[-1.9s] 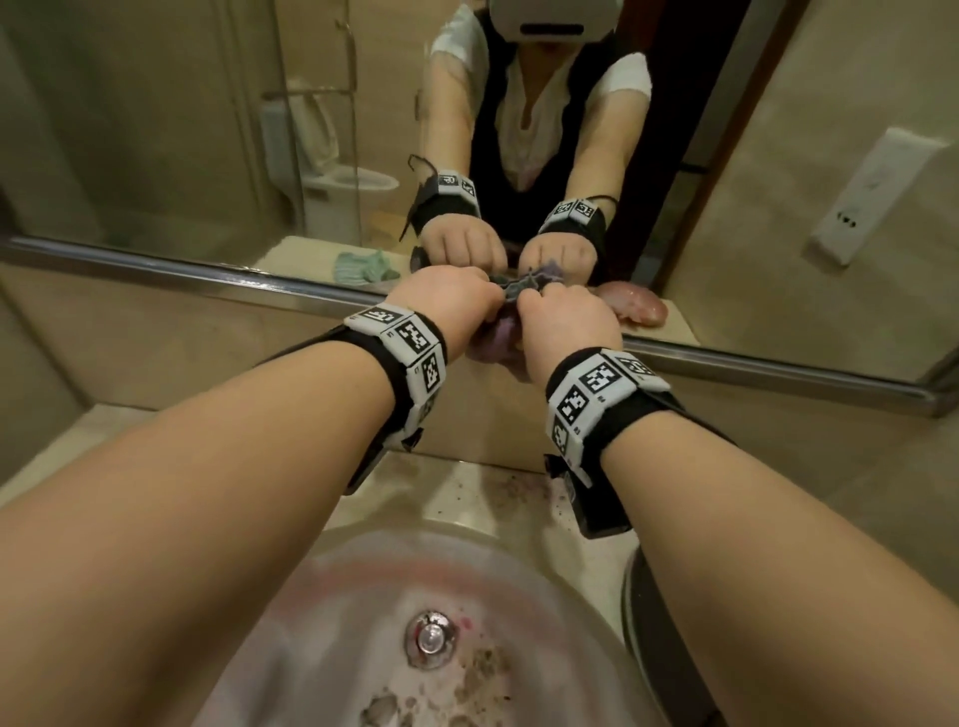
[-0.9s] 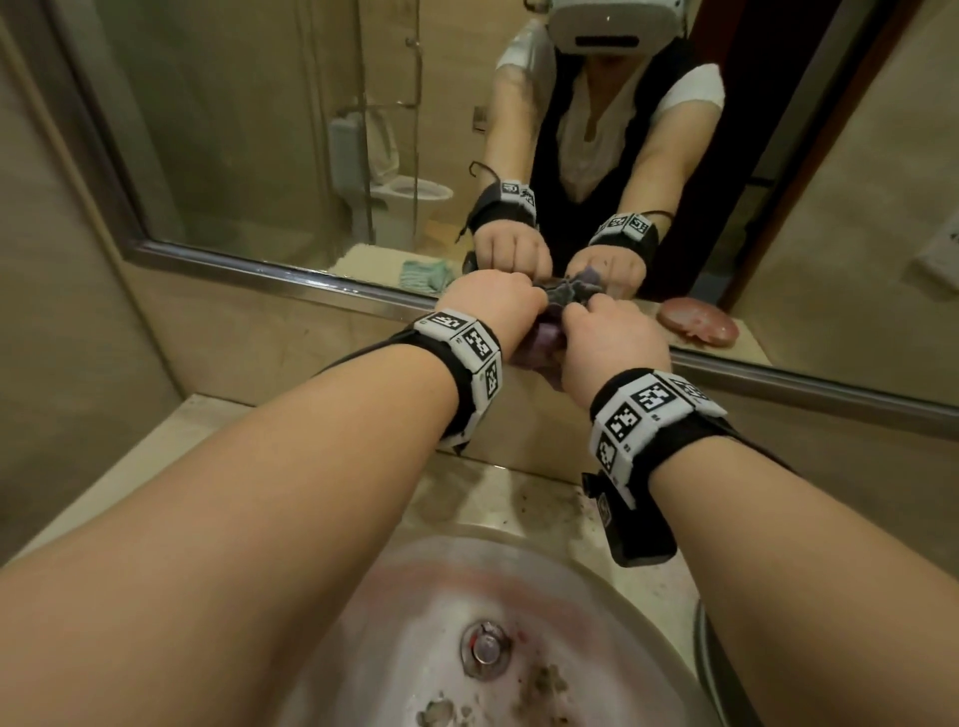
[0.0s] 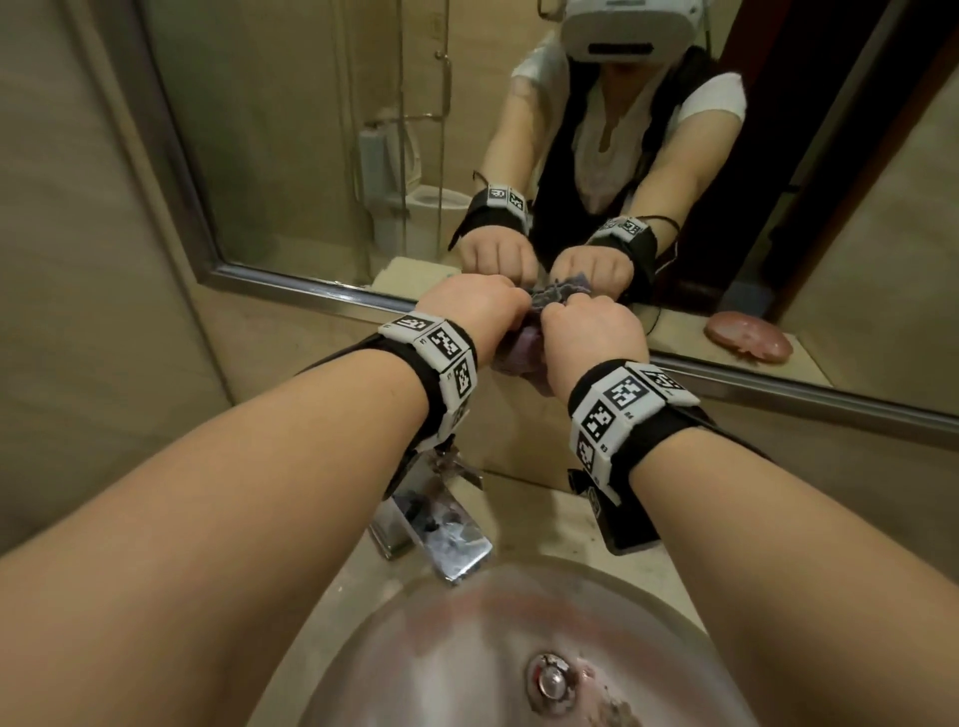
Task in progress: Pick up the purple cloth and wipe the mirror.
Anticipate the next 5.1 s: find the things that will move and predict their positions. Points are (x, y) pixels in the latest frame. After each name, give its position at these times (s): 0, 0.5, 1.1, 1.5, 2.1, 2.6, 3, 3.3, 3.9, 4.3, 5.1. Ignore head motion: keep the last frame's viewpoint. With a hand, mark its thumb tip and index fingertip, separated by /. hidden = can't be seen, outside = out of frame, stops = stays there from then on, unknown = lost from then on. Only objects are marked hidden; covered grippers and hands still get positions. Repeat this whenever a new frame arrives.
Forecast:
purple cloth: (530, 333) (412, 306) (285, 280) (246, 265) (257, 260) (255, 217) (323, 227) (414, 240) (642, 268) (754, 275) (581, 214)
left hand: (515, 332)/(516, 324) (396, 300)/(400, 293) (266, 271)/(279, 263) (222, 282)/(239, 271) (253, 294)/(247, 239) (260, 248)/(216, 151) (327, 262)/(277, 158) (418, 276)/(372, 174) (633, 300)/(640, 190) (732, 306)/(777, 196) (567, 256)/(579, 139)
right hand: (548, 343)/(550, 323) (423, 319)/(438, 301) (292, 288)/(310, 269) (248, 275)/(265, 255) (266, 304)/(250, 240) (290, 272)/(256, 211) (372, 282)/(345, 228) (465, 301)/(436, 245) (662, 345)/(670, 271) (741, 373)/(756, 305) (592, 319)/(596, 254)

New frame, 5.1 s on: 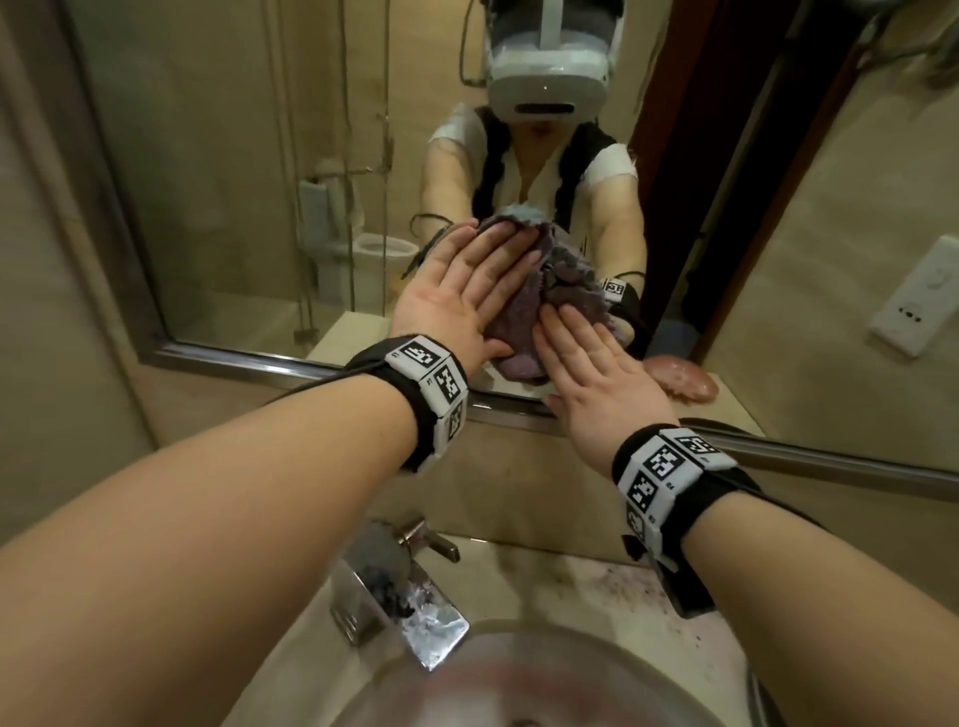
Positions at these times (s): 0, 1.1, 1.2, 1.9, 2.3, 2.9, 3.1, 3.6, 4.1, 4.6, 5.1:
purple cloth: (535, 295) (191, 223) (190, 222) (374, 215) (546, 218) (726, 208) (723, 203) (570, 156) (338, 132) (150, 99) (215, 74)
left hand: (525, 333)/(531, 236) (206, 260)/(120, 151) (208, 259)/(118, 149) (375, 257)/(315, 135) (539, 263)/(525, 130) (704, 258)/(728, 116) (692, 252)/(721, 113) (558, 212)/(551, 62) (338, 185)/(279, 34) (169, 161)/(75, 16) (226, 140)/outside
right hand: (550, 388)/(549, 327) (228, 309)/(188, 233) (234, 307)/(189, 234) (432, 309)/(393, 238) (581, 315)/(561, 250) (739, 312)/(745, 233) (716, 310)/(733, 226) (587, 272)/(582, 178) (385, 241)/(382, 180) (204, 198)/(156, 115) (279, 188)/(284, 142)

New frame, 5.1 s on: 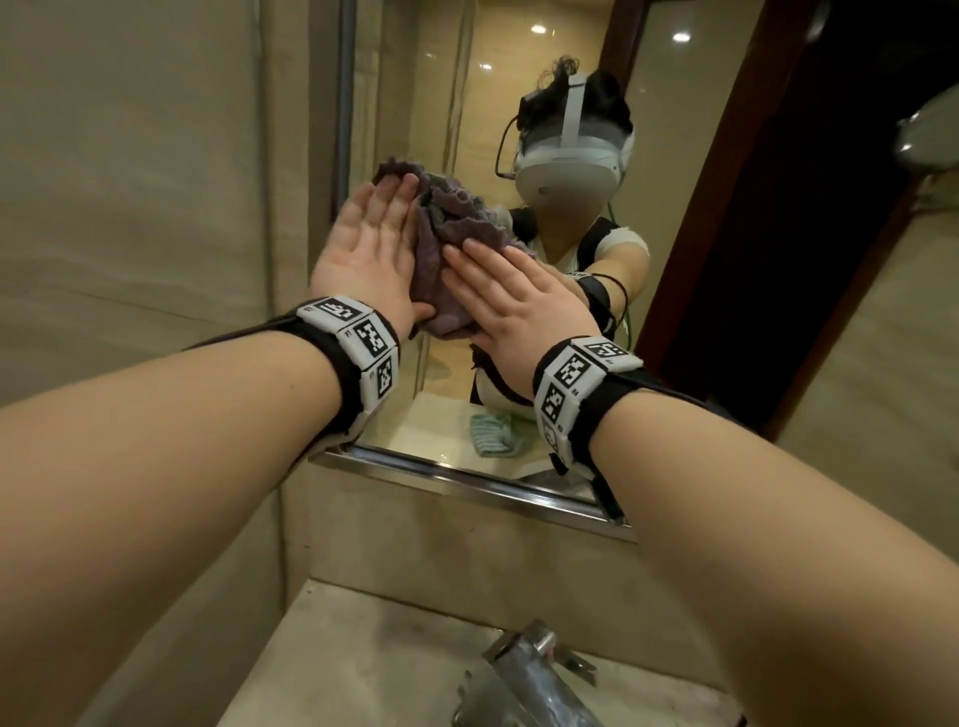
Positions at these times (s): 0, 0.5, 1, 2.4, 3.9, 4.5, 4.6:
purple cloth: (442, 247) (617, 233) (857, 235) (813, 136) (483, 127) (701, 161) (740, 160)
left hand: (440, 294)/(407, 188) (615, 277)/(593, 157) (840, 289)/(849, 158) (804, 207)/(792, 61) (499, 192)/(443, 70) (706, 222)/(676, 86) (741, 225)/(718, 87)
right hand: (479, 334)/(473, 290) (636, 312)/(623, 247) (872, 309)/(847, 258) (787, 222)/(816, 111) (500, 204)/(478, 110) (698, 240)/(704, 143) (737, 242)/(744, 143)

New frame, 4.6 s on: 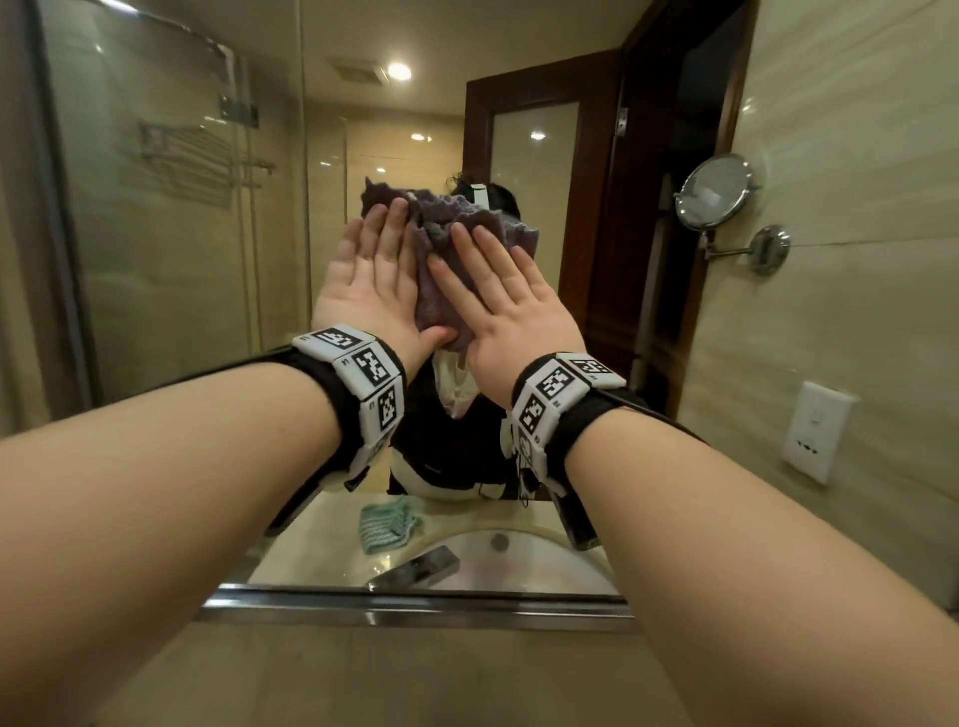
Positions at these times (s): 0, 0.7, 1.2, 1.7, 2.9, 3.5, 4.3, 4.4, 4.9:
purple cloth: (436, 259) (502, 236) (345, 192) (130, 153) (382, 145) (533, 135) (634, 120) (656, 113) (859, 130)
left hand: (459, 311)/(396, 207) (520, 290)/(465, 185) (372, 246)/(294, 132) (171, 213)/(62, 91) (399, 206)/(328, 86) (542, 200)/(489, 93) (628, 176)/(596, 68) (651, 173)/(619, 65) (844, 183)/(836, 75)
right hand: (460, 325)/(432, 247) (519, 305)/(502, 225) (370, 263)/(334, 174) (159, 230)/(114, 135) (412, 218)/(376, 130) (544, 182)/(553, 98) (647, 166)/(654, 78) (671, 156)/(678, 66) (857, 179)/(887, 94)

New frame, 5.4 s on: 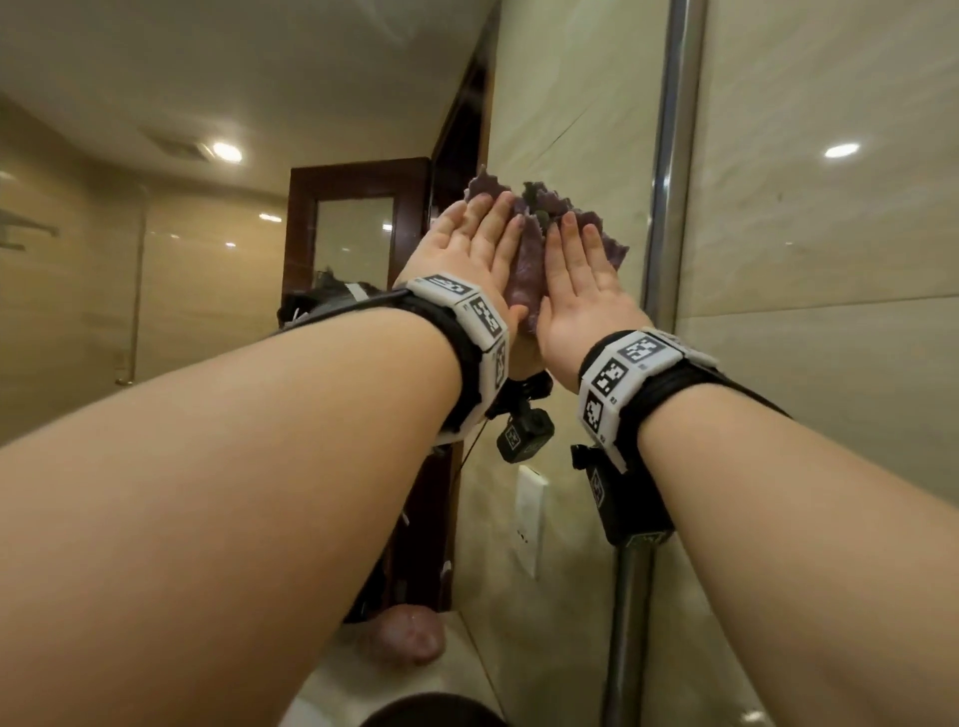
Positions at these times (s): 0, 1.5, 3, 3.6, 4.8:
purple cloth: (532, 249) (344, 269) (373, 303) (584, 331) (308, 354)
left hand: (530, 292)/(513, 200) (325, 323)/(316, 227) (358, 358)/(339, 256) (570, 370)/(566, 290) (292, 415)/(269, 312)
right hand: (538, 294)/(556, 224) (368, 317)/(375, 228) (388, 349)/(398, 263) (587, 373)/(606, 305) (329, 413)/(337, 314)

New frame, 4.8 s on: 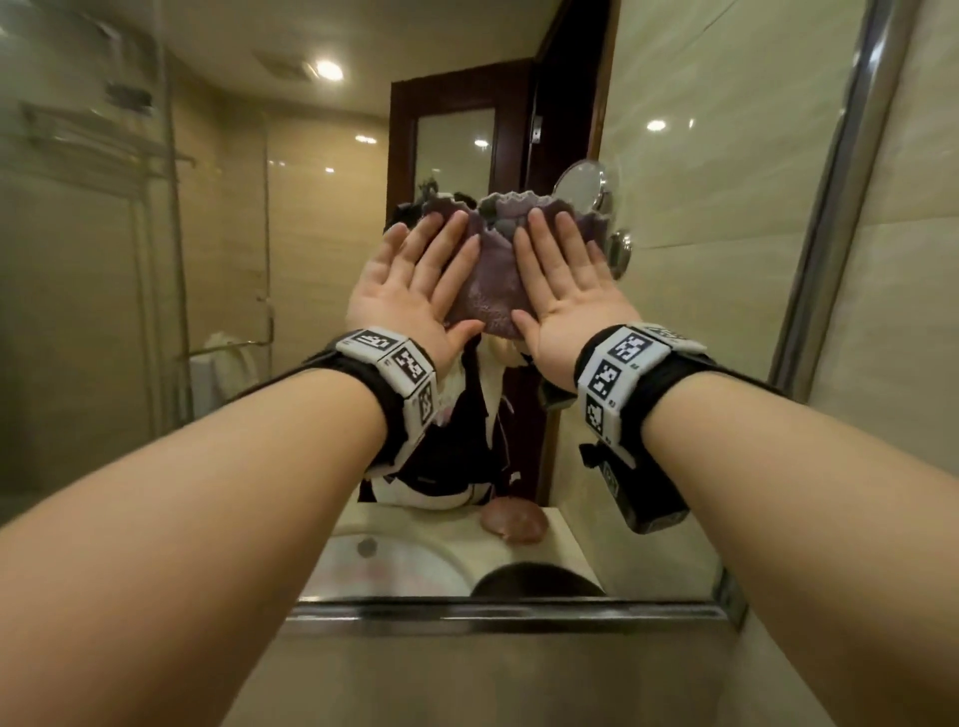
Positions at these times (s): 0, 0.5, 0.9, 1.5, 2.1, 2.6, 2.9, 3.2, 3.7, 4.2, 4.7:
purple cloth: (498, 258) (335, 277) (335, 277) (487, 304) (692, 331) (742, 344) (695, 347) (577, 340) (406, 366) (394, 392) (568, 404)
left hand: (485, 310)/(472, 220) (326, 320)/(298, 237) (332, 314)/(292, 233) (482, 336)/(456, 252) (677, 360)/(677, 281) (729, 378)/(737, 303) (672, 373)/(677, 296) (556, 372)/(558, 292) (389, 398)/(374, 319) (375, 418)/(363, 344) (545, 437)/(554, 362)
right hand: (510, 310)/(521, 221) (353, 326)/(349, 236) (351, 328)/(348, 242) (495, 353)/(509, 277) (682, 379)/(709, 309) (733, 390)/(761, 325) (691, 390)/(720, 322) (580, 390)/(602, 314) (413, 410)/(429, 337) (394, 442)/(411, 365) (562, 452)/(588, 383)

